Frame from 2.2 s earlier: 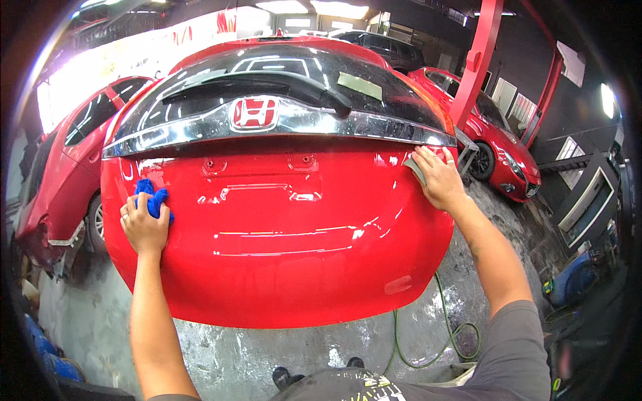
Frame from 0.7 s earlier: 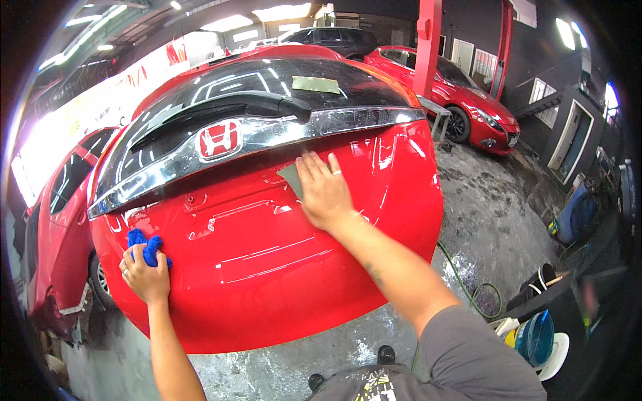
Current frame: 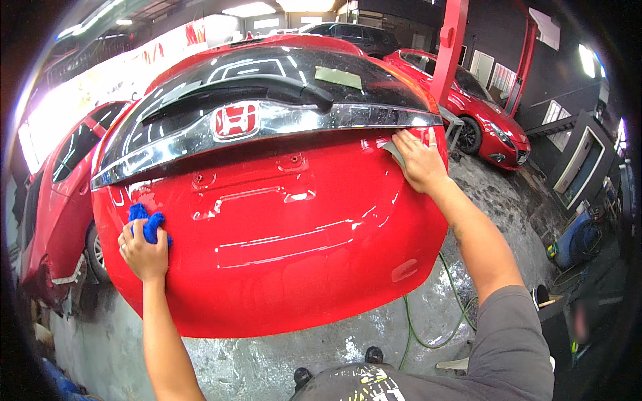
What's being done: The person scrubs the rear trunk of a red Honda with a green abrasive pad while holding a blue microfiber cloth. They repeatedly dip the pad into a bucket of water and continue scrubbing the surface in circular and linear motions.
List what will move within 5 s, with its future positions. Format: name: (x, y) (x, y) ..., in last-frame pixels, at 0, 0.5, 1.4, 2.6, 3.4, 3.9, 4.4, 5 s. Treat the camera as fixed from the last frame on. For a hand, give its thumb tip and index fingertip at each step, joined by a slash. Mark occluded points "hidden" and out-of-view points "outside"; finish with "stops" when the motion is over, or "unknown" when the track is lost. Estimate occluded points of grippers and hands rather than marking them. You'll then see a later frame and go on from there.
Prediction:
green abrasive pad: (394, 151) (377, 178) (324, 215) (327, 241) (320, 198) (340, 161) (391, 151) (371, 227)
right hand: (402, 159)/(397, 136) (384, 186)/(379, 160) (339, 220)/(320, 194) (342, 232)/(327, 204) (336, 198)/(333, 169) (354, 166)/(360, 142) (394, 162)/(392, 137) (378, 227)/(368, 201)

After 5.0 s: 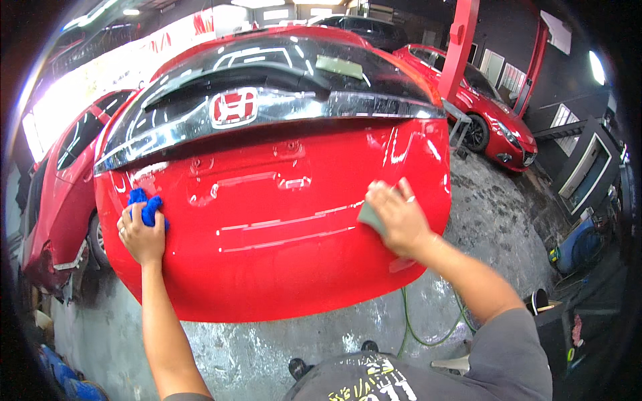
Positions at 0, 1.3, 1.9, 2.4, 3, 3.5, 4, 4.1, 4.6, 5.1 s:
blue microfiber cloth: (146, 208) (154, 200) (151, 204) (151, 205) (156, 202) (151, 205) (154, 204) (154, 203) (151, 206) (183, 213)
green abrasive pad: (372, 217) (247, 252) (275, 223) (287, 219) (349, 165) (327, 199) (394, 192) (373, 223) (320, 233) (449, 293)
left hand: (153, 212)/(142, 204) (160, 206)/(148, 198) (160, 208)/(148, 199) (162, 210)/(150, 200) (164, 210)/(152, 198) (161, 213)/(149, 202) (163, 211)/(152, 200) (164, 211)/(152, 200) (161, 210)/(149, 201) (209, 219)/(186, 216)
right hand: (380, 218)/(371, 190) (273, 254)/(258, 228) (293, 226)/(287, 197) (299, 222)/(296, 195) (338, 177)/(345, 152) (327, 214)/(330, 184) (397, 198)/(390, 176) (372, 222)/(368, 199) (318, 233)/(319, 218) (466, 287)/(457, 277)

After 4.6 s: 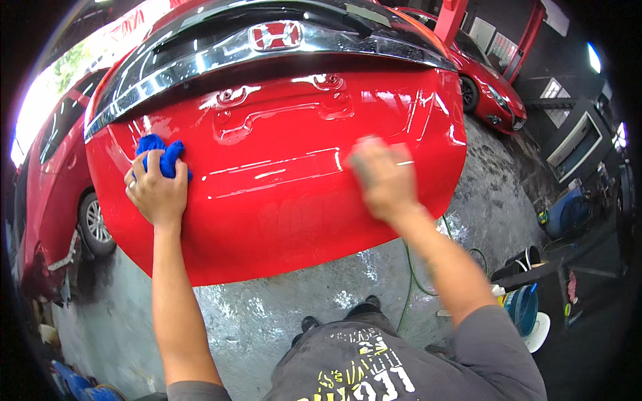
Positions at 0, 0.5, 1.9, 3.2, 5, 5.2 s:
blue microfiber cloth: (160, 157) (206, 156) (141, 140) (141, 139) (145, 136) (140, 139)
green abrasive pad: (360, 168) (466, 234) (326, 163) (293, 140) (312, 140) (321, 153)
left hand: (173, 160)/(158, 151) (237, 160)/(210, 159) (159, 134)/(144, 137) stops
right hand: (359, 168)/(358, 153) (482, 227)/(471, 218) (327, 168)/(321, 134) (318, 148)/(278, 127) (329, 147)/(291, 122) (347, 159)/(312, 135)

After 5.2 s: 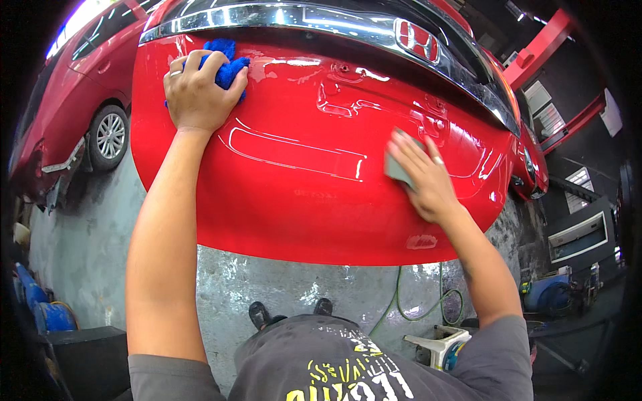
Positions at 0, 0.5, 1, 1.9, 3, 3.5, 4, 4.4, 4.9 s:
blue microfiber cloth: (221, 65) (225, 64) (229, 62) (235, 67) (231, 72) (231, 73) (244, 72) (225, 70) (237, 68)
green abrasive pad: (398, 164) (362, 175) (355, 162) (418, 171) (353, 136) (382, 173) (443, 199) (333, 165) (268, 149)
left hand: (244, 68)/(225, 63) (239, 68)/(222, 62) (242, 67)/(224, 62) (255, 76)/(239, 71) (257, 78)/(241, 72) (261, 79)/(245, 70) (259, 79)/(243, 72) stops
right hand: (417, 180)/(400, 146) (375, 187)/(376, 152) (362, 178)/(371, 146) (400, 183)/(414, 159) (341, 147)/(363, 123) (375, 180)/(382, 166) (422, 189)/(426, 181) (345, 176)/(347, 156) (281, 163)/(287, 135)

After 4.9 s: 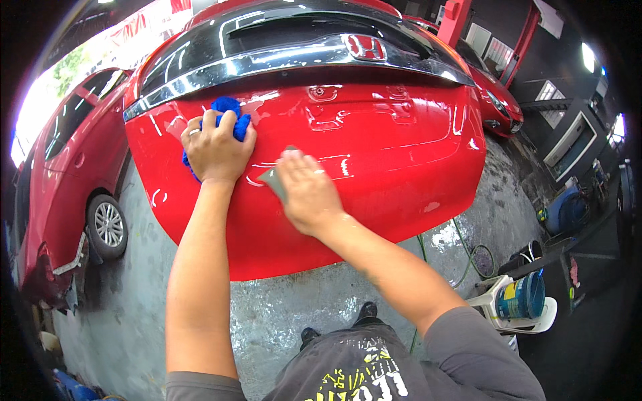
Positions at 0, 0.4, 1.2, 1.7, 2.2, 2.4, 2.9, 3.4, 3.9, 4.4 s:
blue microfiber cloth: (224, 121) (220, 125) (220, 125) (223, 126) (221, 127) (218, 128) (234, 121) (214, 131) (361, 147) (366, 152)
green abrasive pad: (275, 178) (375, 145) (308, 138) (334, 145) (348, 130) (371, 132) (452, 148) (389, 160) (488, 223) (455, 142)
left hand: (244, 124)/(228, 124) (245, 126)/(230, 123) (238, 127)/(219, 127) (240, 127)/(224, 127) (243, 128)/(226, 129) (241, 127)/(224, 128) (239, 129)/(224, 132) (235, 131)/(217, 128) (397, 151)/(388, 145) (392, 151)/(385, 146)
right hand: (290, 186)/(285, 162) (369, 154)/(373, 138) (306, 150)/(312, 123) (342, 150)/(342, 127) (354, 137)/(357, 114) (365, 137)/(365, 128) (430, 148)/(431, 143) (390, 162)/(391, 151) (493, 219)/(501, 217) (453, 153)/(457, 131)

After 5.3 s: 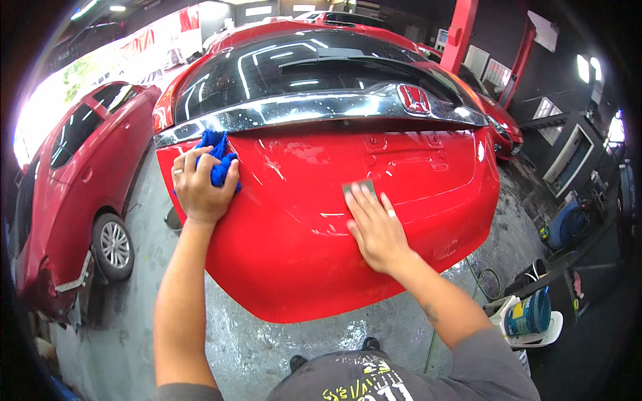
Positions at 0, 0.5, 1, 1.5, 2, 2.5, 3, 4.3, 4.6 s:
blue microfiber cloth: (215, 159) (215, 160) (223, 159) (224, 151) (399, 200) (336, 168) (259, 87) (260, 94) (257, 93)
green abrasive pad: (358, 192) (355, 179) (359, 147) (443, 243) (467, 257) (448, 206) (333, 159) (269, 156) (292, 148)
left hand: (232, 163)/(216, 164) (239, 161)/(222, 164) (241, 162)/(224, 165) (249, 162)/(242, 153) (432, 221)/(425, 209) (367, 187)/(361, 177) (284, 108)/(276, 97) (288, 105)/(283, 93) (287, 103)/(281, 91)
right hand: (349, 217)/(351, 188) (348, 203)/(353, 174) (347, 178)/(351, 151) (461, 239)/(449, 228) (474, 255)/(475, 241) (454, 202)/(447, 189) (325, 169)/(341, 146) (269, 159)/(296, 146) (281, 159)/(306, 146)

